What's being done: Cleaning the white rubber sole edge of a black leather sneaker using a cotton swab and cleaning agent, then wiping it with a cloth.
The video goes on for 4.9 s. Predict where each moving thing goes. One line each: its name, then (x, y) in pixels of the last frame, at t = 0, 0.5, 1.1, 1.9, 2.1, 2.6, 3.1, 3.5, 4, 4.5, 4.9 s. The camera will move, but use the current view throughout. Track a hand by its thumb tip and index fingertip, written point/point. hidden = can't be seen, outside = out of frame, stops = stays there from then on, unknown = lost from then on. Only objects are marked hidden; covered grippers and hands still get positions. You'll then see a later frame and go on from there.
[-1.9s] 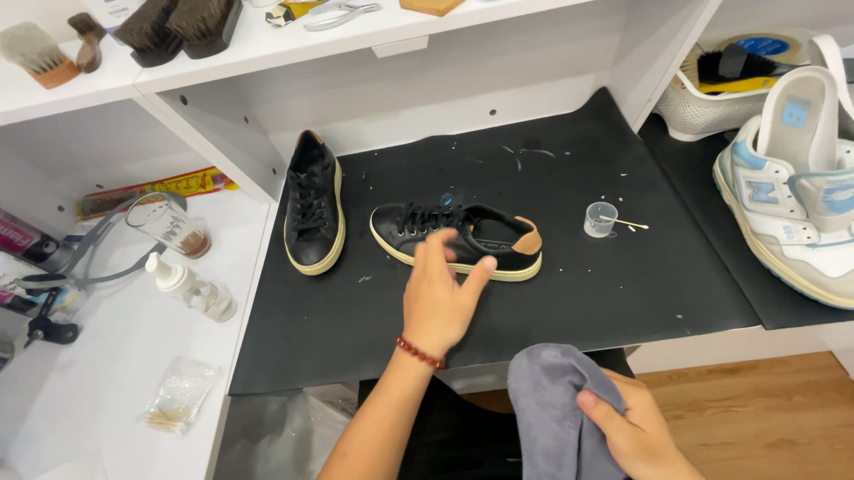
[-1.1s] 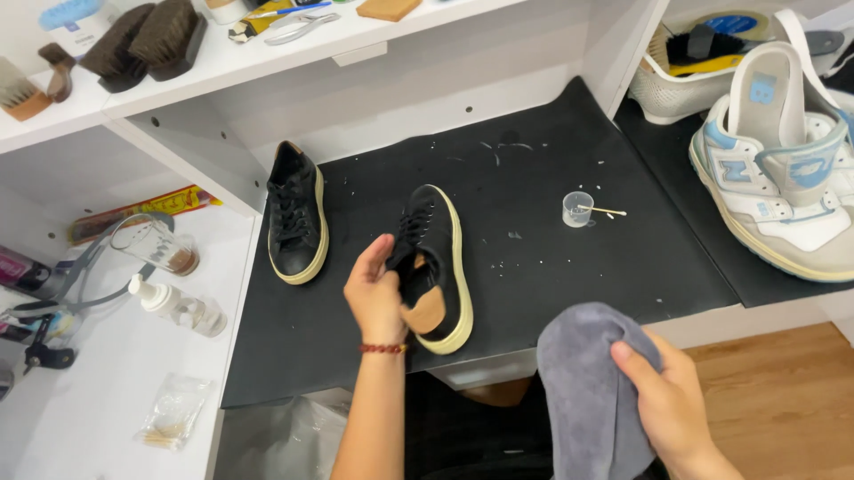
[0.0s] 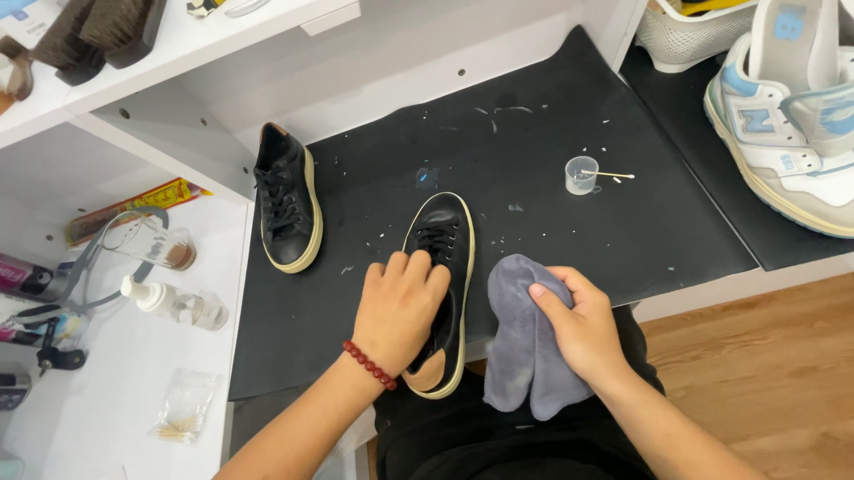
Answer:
black leather sneaker with cream sole: (440, 287) (443, 329) (437, 345) (435, 323) (445, 329) (444, 322) (494, 363) (492, 390) (482, 388) (483, 408) (481, 407)
grey cloth: (530, 339) (537, 304) (492, 290) (489, 365) (491, 280) (504, 302) (567, 323) (541, 331) (500, 327) (469, 300) (470, 301)
left hand: (425, 295)/(434, 285) (415, 312)/(420, 290) (406, 327)/(409, 313) (396, 325)/(395, 315) (411, 349)/(409, 346) (452, 390)/(451, 384) (492, 455)/(494, 446) (428, 395)/(485, 341) (427, 400)/(477, 343) (435, 415)/(475, 358) (430, 415)/(477, 350)
right hand: (535, 289)/(529, 278) (521, 254)/(519, 228) (493, 295)/(482, 275) (496, 388)/(467, 368) (491, 303)/(479, 289) (481, 260)/(477, 228) (514, 330)/(543, 272) (502, 345)/(527, 294) (477, 311)/(476, 293) (448, 352)/(449, 330) (467, 344)/(470, 320)

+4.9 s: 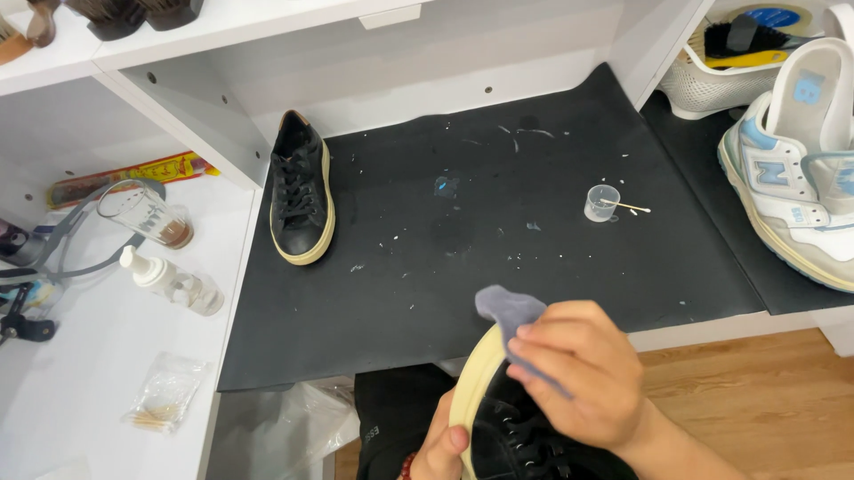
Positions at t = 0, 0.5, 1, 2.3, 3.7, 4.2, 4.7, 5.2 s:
black leather sneaker with cream sole: (504, 429) (508, 425) (484, 427) (493, 391) (454, 341) (447, 386) (396, 323) (420, 314)
grey cloth: (518, 320) (513, 318) (541, 385) (573, 333) (518, 383) (519, 395) (548, 348) (549, 330)
left hand: (453, 433)/(498, 370) (455, 428)/(496, 371) (443, 440)/(492, 370) (458, 401)/(456, 318) (444, 368)/(447, 315) (421, 355)/(424, 317) (393, 364)/(389, 305) (324, 368)/(342, 299)
right hand: (509, 364)/(519, 339) (516, 358)/(519, 331) (529, 369)/(510, 354) (588, 287)/(577, 265) (460, 465)/(455, 435) (537, 465)/(518, 437) (428, 447)/(428, 403) (473, 397)/(477, 370)

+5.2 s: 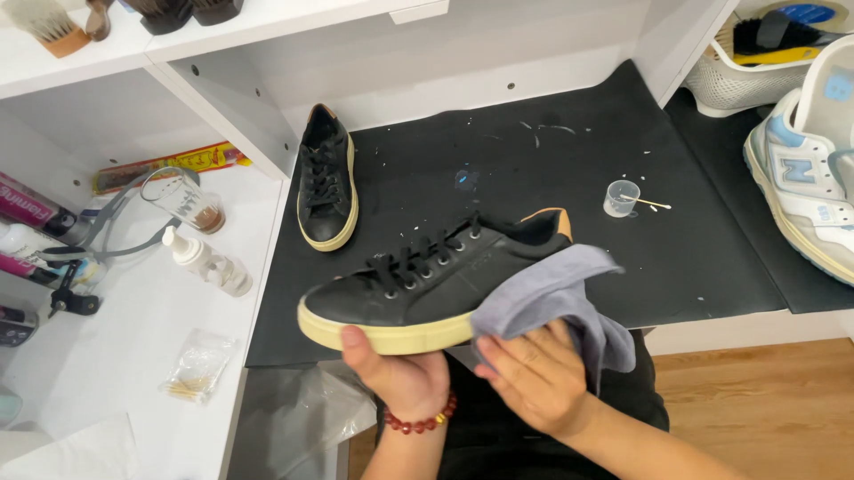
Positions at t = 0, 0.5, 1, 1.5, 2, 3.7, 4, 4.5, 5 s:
black leather sneaker with cream sole: (434, 287) (438, 288) (439, 293) (437, 284) (431, 284) (200, 454) outside outside (197, 425)
grey cloth: (558, 304) (561, 308) (548, 345) (548, 337) (550, 360) (429, 231) (219, 297) (12, 303) (147, 324)
left hand: (343, 331)/(360, 271) (309, 326)/(332, 274) (458, 362)/(438, 292) (435, 332)/(430, 285) (386, 321)/(411, 271) outside/(207, 460) outside/(103, 468) outside/(96, 479) outside/(219, 455)
right hand: (482, 367)/(487, 340) (545, 318)/(553, 297) (608, 268)/(579, 252) (594, 273)/(561, 264) (572, 294)/(538, 303) (392, 169)/(377, 131) (138, 228)/(100, 217) outside (277, 293)/(266, 319)

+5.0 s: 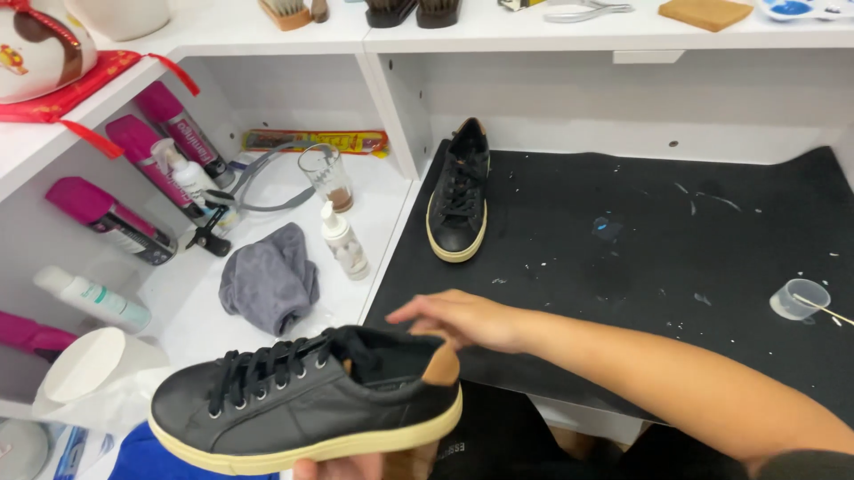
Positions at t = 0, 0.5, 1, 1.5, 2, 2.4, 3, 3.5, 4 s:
black leather sneaker with cream sole: (310, 403) (534, 293) (594, 252) (590, 205) (547, 190) (542, 198) (511, 191) (503, 192) (503, 192)
black leather sneaker with cream sole: (459, 191) (459, 191) (459, 191) (459, 191) (459, 191) (478, 188) (457, 158) (634, 237) (651, 217)
left hand: outside/(314, 437) (542, 381)/(440, 290) (627, 321)/(545, 257) (602, 279)/(551, 207) (553, 243)/(521, 202) (495, 243)/(438, 196) (461, 225)/(422, 181) (575, 299)/(573, 205) (593, 237)/(571, 175)
right hand: (419, 301)/(393, 320) (616, 250)/(586, 229) (637, 239)/(602, 221) (605, 240)/(612, 214) (583, 264)/(568, 248) (576, 280)/(571, 253) (496, 275)/(496, 233) (735, 218)/(709, 194) (766, 229)/(710, 230)

